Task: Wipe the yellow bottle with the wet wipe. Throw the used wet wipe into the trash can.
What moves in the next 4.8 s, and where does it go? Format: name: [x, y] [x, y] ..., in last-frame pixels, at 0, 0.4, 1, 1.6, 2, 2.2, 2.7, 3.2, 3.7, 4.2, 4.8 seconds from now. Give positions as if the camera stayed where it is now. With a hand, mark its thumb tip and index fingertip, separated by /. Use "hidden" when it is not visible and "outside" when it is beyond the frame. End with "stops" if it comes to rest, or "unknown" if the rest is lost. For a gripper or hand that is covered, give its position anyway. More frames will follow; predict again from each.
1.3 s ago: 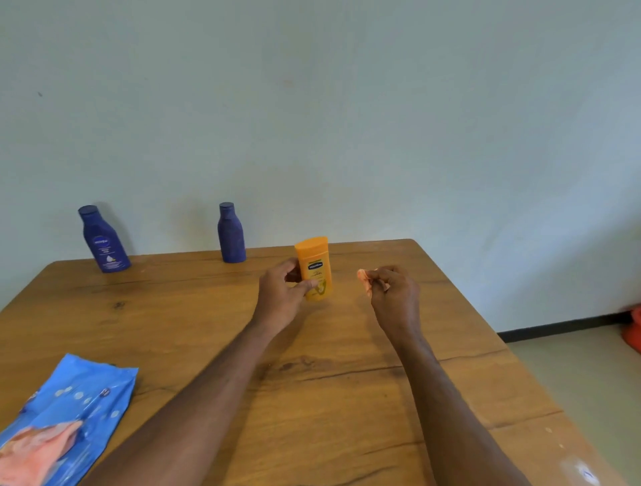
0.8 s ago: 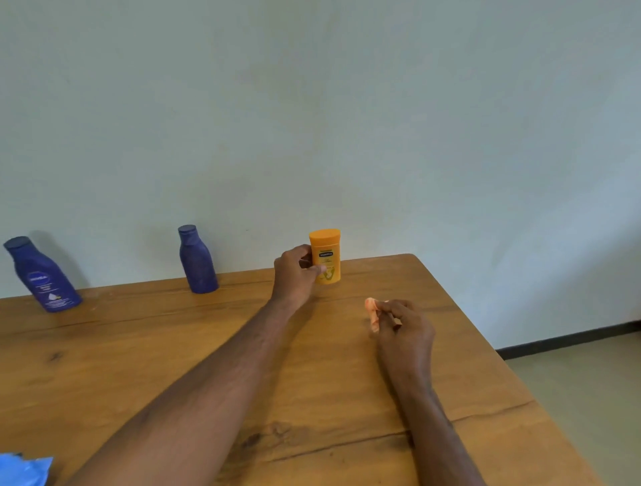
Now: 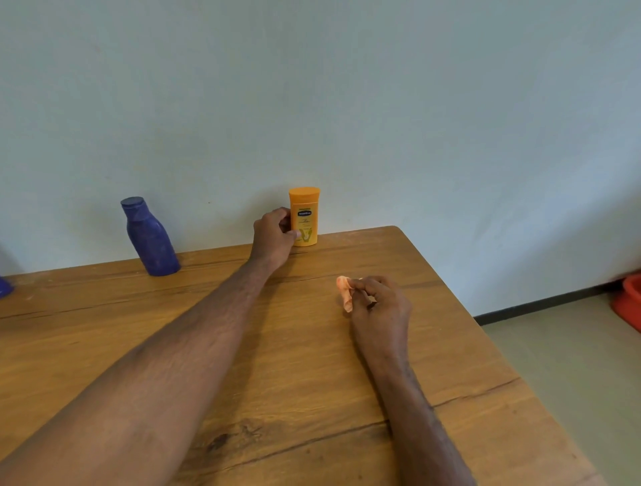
yellow lotion bottle: [304, 216] [307, 220] [348, 259] [320, 222] [313, 219] [314, 217] [311, 215] [313, 217] [313, 217] [313, 217] hidden
crumpled orange wet wipe: [345, 293] [345, 292] [342, 295] [345, 293] [345, 292] [344, 293] [345, 293] [338, 293] [193, 364] hidden outside
left hand: [300, 232]/[294, 215] [293, 240]/[285, 221] [335, 267]/[343, 247] [323, 233]/[321, 210] [317, 239]/[306, 214] [317, 238]/[307, 213] [313, 241]/[303, 218] [295, 271]/[287, 262] [137, 377]/[130, 384] unknown
right hand: [357, 290]/[350, 277] [359, 289]/[353, 277] [357, 288]/[350, 278] [360, 287]/[354, 275] [358, 287]/[353, 275] [360, 287]/[353, 276] [359, 288]/[353, 276] [350, 287]/[344, 274] [210, 355]/[189, 354] unknown

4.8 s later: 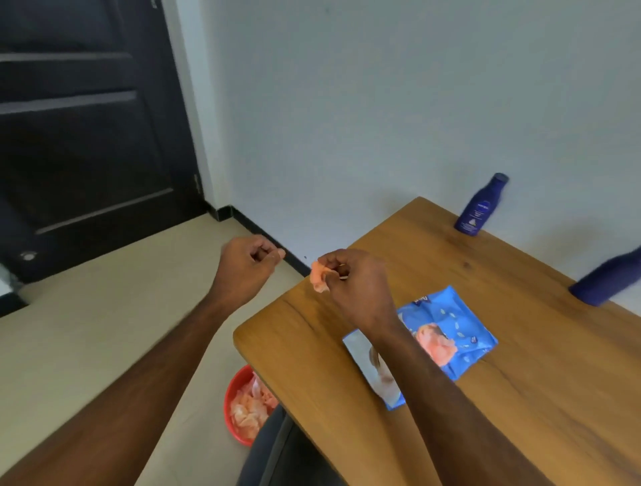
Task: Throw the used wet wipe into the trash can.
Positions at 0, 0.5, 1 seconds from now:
crumpled orange wet wipe: [319, 277] [269, 275] [222, 325]
left hand: [281, 252]/[279, 260] [249, 283]/[245, 291] [196, 299]/[190, 303]
right hand: [329, 272]/[319, 262] [279, 267]/[271, 268] [230, 323]/[231, 326]

